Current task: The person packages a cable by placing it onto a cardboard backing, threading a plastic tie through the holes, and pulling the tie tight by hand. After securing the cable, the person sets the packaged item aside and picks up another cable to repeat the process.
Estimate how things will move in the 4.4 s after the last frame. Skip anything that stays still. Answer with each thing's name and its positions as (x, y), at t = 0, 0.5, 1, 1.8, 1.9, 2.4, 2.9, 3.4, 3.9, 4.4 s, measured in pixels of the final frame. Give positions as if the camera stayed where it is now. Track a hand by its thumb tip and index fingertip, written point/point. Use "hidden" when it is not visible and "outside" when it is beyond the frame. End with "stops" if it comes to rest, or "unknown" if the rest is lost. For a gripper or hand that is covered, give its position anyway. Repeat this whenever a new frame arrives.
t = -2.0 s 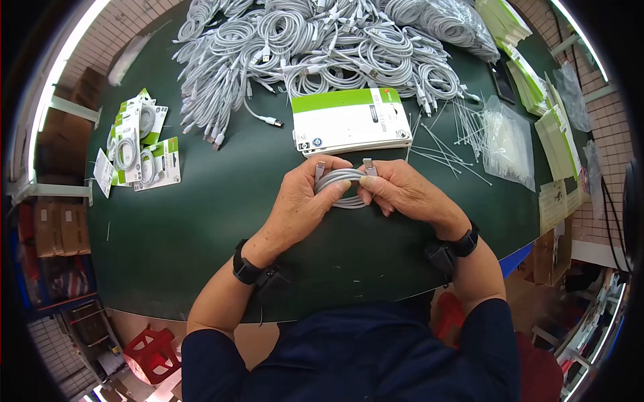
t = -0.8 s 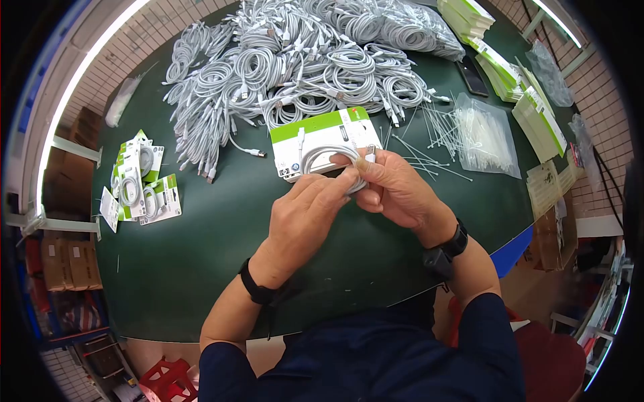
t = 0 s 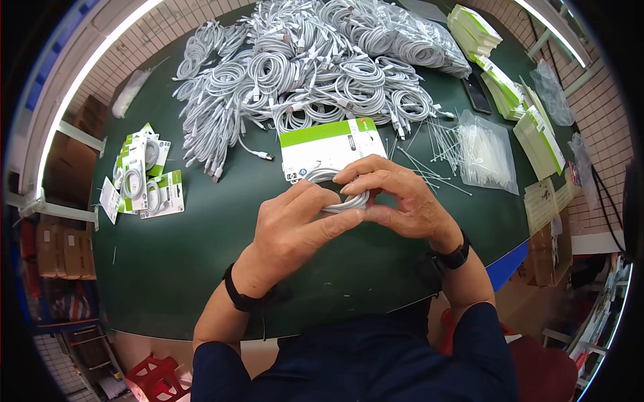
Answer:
coiled white USB cable: (336, 190) (349, 208) (346, 202) (341, 197) (339, 194) (341, 189) (343, 180) (368, 131) (382, 132) (387, 134)
left hand: (336, 221)/(361, 211) (346, 242)/(373, 230) (341, 231)/(366, 225) (320, 228)/(342, 223) (318, 224)/(340, 218) (329, 217)/(341, 211) (323, 210)/(342, 205) (330, 178)/(321, 129) (330, 174)/(328, 132) (314, 193)/(329, 176)
right hand: (358, 219)/(344, 188) (365, 237)/(354, 216) (361, 231)/(360, 210) (370, 227)/(368, 219) (370, 222)/(366, 215) (373, 217)/(369, 205) (372, 204)/(370, 196) (388, 165)/(389, 154) (395, 157)/(402, 146) (399, 165)/(412, 152)

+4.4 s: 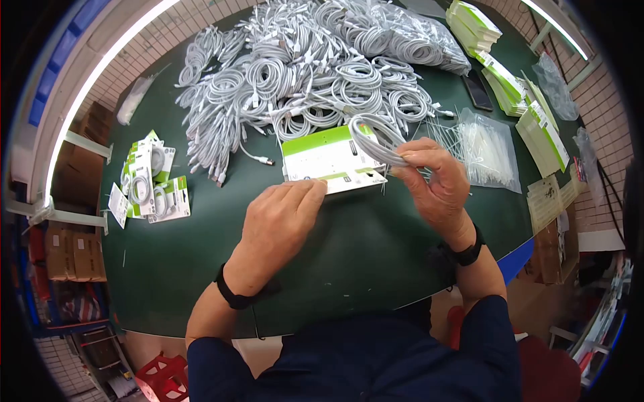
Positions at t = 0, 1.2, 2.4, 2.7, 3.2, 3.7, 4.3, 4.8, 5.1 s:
coiled white USB cable: (378, 140) (326, 219) (324, 202) (328, 205) (332, 209) (332, 209) (317, 187) (296, 180) (298, 181)
green and white backing card: (332, 161) (322, 235) (324, 205) (329, 211) (334, 220) (335, 219) (328, 195) (309, 186) (312, 186)
left hand: (309, 198)/(323, 182) (320, 249)/(330, 235) (328, 204)/(332, 202) (325, 204)/(329, 198) (327, 207)/(333, 203) (329, 210)/(332, 205) (315, 190)/(314, 178) (293, 181)/(287, 168) (297, 182)/(290, 169)
right hand: (392, 170)/(403, 157) (345, 242)/(346, 236) (340, 237)/(332, 222) (340, 239)/(333, 217) (345, 238)/(340, 223) (346, 240)/(338, 225) (375, 192)/(373, 169) (414, 176)/(421, 171) (412, 171)/(418, 169)

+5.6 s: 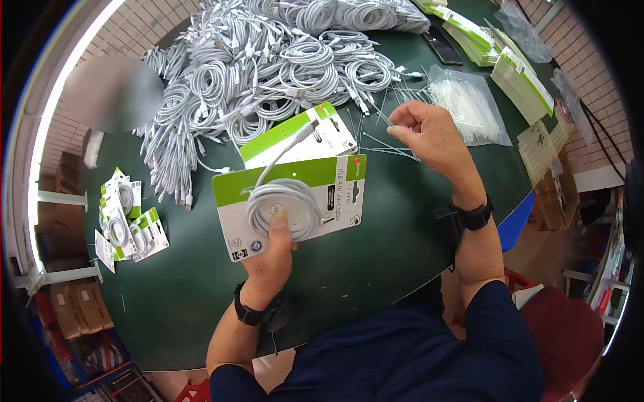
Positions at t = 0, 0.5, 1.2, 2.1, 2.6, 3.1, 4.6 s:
coiled white USB cable: (283, 209) (406, 282) (407, 284) (418, 296) (422, 297) (423, 290) (288, 158)
green and white backing card: (292, 204) (367, 270) (357, 276) (366, 292) (369, 294) (368, 296) (294, 156)
white plastic zip tie: (387, 121) (379, 169) (349, 180) (365, 234) (362, 243) (353, 260) (320, 223)
left hand: (280, 216)/(266, 195) (348, 280)/(363, 256) (341, 281)/(355, 261) (352, 295)/(361, 278) (353, 299)/(367, 281) (351, 290)/(365, 273) (286, 167)/(275, 156)
right hand: (393, 129)/(394, 125) (367, 157)/(358, 152) (350, 186)/(344, 187) (353, 248)/(349, 235) (352, 258)/(350, 246) (359, 262)/(349, 259) (334, 229)/(320, 228)

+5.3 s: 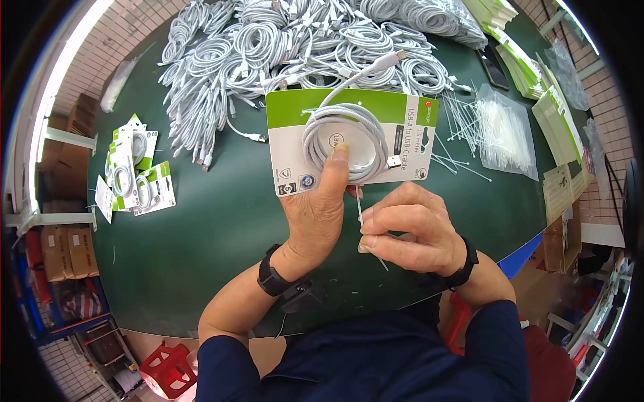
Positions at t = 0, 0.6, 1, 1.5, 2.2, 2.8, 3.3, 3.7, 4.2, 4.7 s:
coiled white USB cable: (344, 142) (351, 147) (356, 149) (360, 151) (357, 155) (361, 156) (363, 155) (366, 160) (365, 159) (381, 181)
green and white backing card: (351, 141) (357, 141) (362, 142) (361, 144) (357, 146) (360, 148) (361, 147) (368, 155) (370, 155) (391, 169)
white plastic zip tie: (363, 228) (377, 226) (383, 213) (382, 169) (372, 205) (372, 207) (369, 203) (367, 208) (365, 209) (379, 216)
left hand: (340, 149)/(328, 127) (350, 152)/(334, 134) (356, 162)/(347, 146) (359, 157)/(357, 154) (355, 158)/(350, 151) (358, 162)/(355, 159) (360, 162)/(358, 160) (363, 169)/(363, 166) (362, 172)/(363, 162) (378, 180)/(370, 158)
right hand: (364, 242)/(367, 243) (364, 238)/(380, 234) (364, 205)/(377, 199) (385, 176)/(379, 167) (382, 208)/(375, 204) (376, 196)/(376, 195) (377, 191)/(370, 188) (377, 201)/(371, 196) (376, 200)/(374, 194) (436, 157)/(426, 138)

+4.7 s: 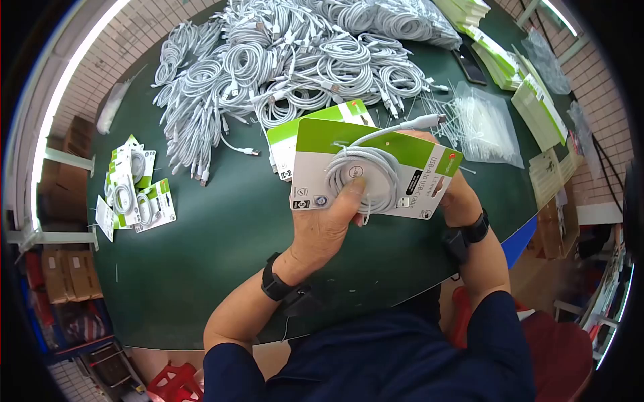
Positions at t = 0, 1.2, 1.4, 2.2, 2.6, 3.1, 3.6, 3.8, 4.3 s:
coiled white USB cable: (364, 179) (376, 191) (375, 184) (371, 174) (365, 159) (356, 158) (349, 153) (334, 142) (335, 141)
green and white backing card: (372, 168) (385, 184) (381, 182) (380, 179) (379, 176) (379, 176) (378, 166) (365, 158) (332, 142)
white plastic zip tie: (366, 213) (372, 220) (373, 214) (364, 200) (359, 193) (349, 191) (347, 187) (337, 178) hidden
left hand: (361, 178)/(352, 160) (376, 193)/(370, 180) (377, 192)/(368, 180) (379, 201)/(367, 182) (350, 174)/(369, 180) (339, 171)/(354, 171) (327, 167)/(349, 166) (322, 162)/(337, 158) (331, 162)/(335, 151)
right hand: (415, 154)/(403, 137) (387, 199)/(368, 181) (390, 195)/(362, 178) (373, 209)/(360, 183) (376, 214)/(362, 180) (370, 211)/(361, 185) (371, 193)/(370, 164) (428, 130)/(429, 117) (367, 184)/(370, 169)

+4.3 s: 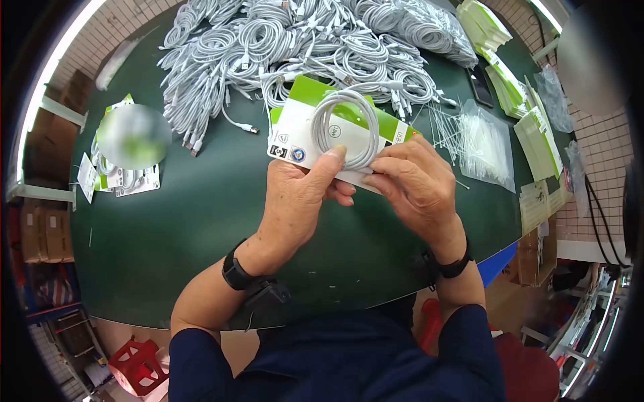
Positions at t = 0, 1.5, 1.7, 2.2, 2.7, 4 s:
coiled white USB cable: (345, 130) (363, 152) (363, 154) (344, 144) (335, 171) (336, 199)
green and white backing card: (342, 131) (359, 170) (360, 171) (342, 139) (333, 163) (336, 214)
left hand: (338, 150)/(342, 141) (350, 158)/(360, 167) (352, 159)/(360, 167) (341, 157)/(332, 142) (334, 178)/(326, 164) (323, 205)/(337, 181)
right hand: (369, 179)/(377, 164) (383, 192)/(386, 189) (382, 195)/(385, 193) (384, 171)/(389, 161) (359, 189)/(382, 126) (342, 205)/(338, 166)

